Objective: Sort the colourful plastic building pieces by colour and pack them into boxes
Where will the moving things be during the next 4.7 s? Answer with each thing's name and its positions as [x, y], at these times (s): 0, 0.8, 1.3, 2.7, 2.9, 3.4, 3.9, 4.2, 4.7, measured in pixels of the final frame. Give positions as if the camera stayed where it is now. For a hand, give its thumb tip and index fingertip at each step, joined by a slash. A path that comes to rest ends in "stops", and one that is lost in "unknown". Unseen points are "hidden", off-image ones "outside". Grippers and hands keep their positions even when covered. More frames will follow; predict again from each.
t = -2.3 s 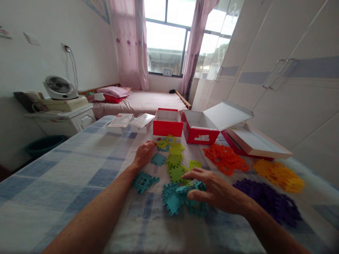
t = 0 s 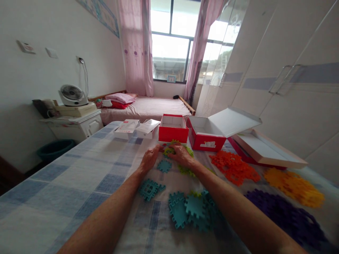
bunch of lime green building pieces: [181, 157] [183, 156] [190, 162] stops
left hand: [158, 145]/[164, 149] [161, 146]/[167, 153] [171, 159]/[172, 152] [177, 237]/[177, 183] [186, 237]/[187, 185] [198, 212]/[205, 199] [213, 231]/[207, 204] [207, 217]/[208, 196] [211, 203]/[218, 196]
right hand: [169, 154]/[168, 147] [172, 158]/[170, 151] [196, 165]/[195, 152] [207, 229]/[212, 194] [207, 227]/[211, 196] [216, 216]/[218, 208] [220, 213]/[224, 213] [222, 213]/[224, 212] [218, 215]/[216, 206]

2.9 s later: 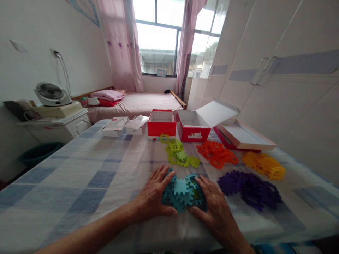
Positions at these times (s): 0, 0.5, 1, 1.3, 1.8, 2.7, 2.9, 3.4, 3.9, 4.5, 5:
bunch of teal building pieces: [182, 192] [184, 192] [180, 191] [180, 189] [178, 191] [175, 192] [175, 192] [175, 192] [175, 192] [178, 192] [174, 188]
teal lattice building piece: [156, 192] [156, 192] [156, 192] [156, 192] [156, 192] [156, 192] [156, 192] [156, 192] [156, 192] [165, 196] [159, 195]
left hand: [174, 215]/[175, 173] [184, 194]/[190, 183] [196, 207]/[192, 187] [192, 198]/[193, 180] [194, 185]/[200, 179] [165, 144]/[164, 139] [165, 143]/[165, 139] [170, 142]/[170, 147] [168, 156]/[169, 152] [167, 162]/[166, 156] [153, 144]/[155, 143]
right hand: [192, 205]/[196, 180] [199, 196]/[201, 189] [203, 193]/[206, 193] [204, 192]/[206, 191] [201, 194]/[200, 187] [201, 195]/[199, 189] [201, 196]/[199, 189] [201, 197]/[199, 189] [201, 198]/[199, 187] [199, 199]/[198, 182] [267, 162]/[274, 156]

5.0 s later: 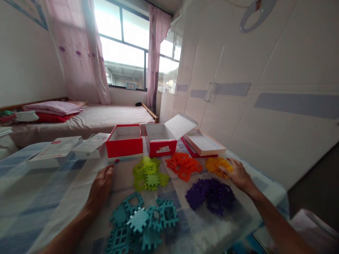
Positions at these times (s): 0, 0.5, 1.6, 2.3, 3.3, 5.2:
right hand: [221, 165]/[226, 159] [212, 164]/[219, 158] [233, 158]/[238, 162] [215, 136]/[220, 136] [227, 160]/[228, 161] [214, 132]/[216, 132]

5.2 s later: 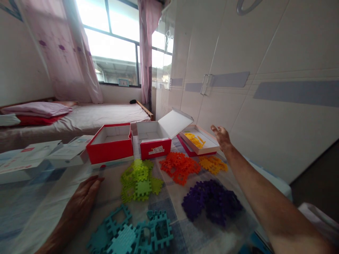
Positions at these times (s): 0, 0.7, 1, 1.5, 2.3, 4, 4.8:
bunch of yellow building pieces: [213, 165] [210, 163] [211, 163] [198, 141] [198, 141] [198, 141] [202, 140]
left hand: [97, 181]/[103, 179] [99, 181]/[104, 179] [100, 181]/[105, 180] [100, 181]/[105, 180] [101, 182]/[105, 181] [104, 186]/[106, 182] [104, 186]/[106, 182]
right hand: [211, 128]/[213, 127] [211, 169]/[212, 160] [214, 165]/[216, 162] [227, 147]/[227, 146] [217, 167]/[217, 162] [210, 132]/[210, 132] [203, 147]/[204, 152]

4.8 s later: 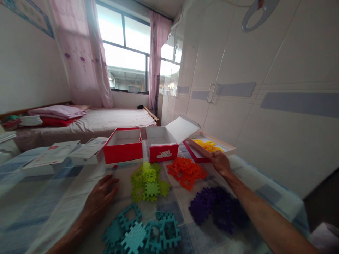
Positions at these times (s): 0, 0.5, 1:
shallow cream box tray: [211, 147] [256, 171] [259, 177]
bunch of yellow building pieces: [208, 146] [254, 172] [251, 175]
right hand: [209, 153]/[210, 158] [259, 191]/[258, 193] [254, 184]/[252, 181]

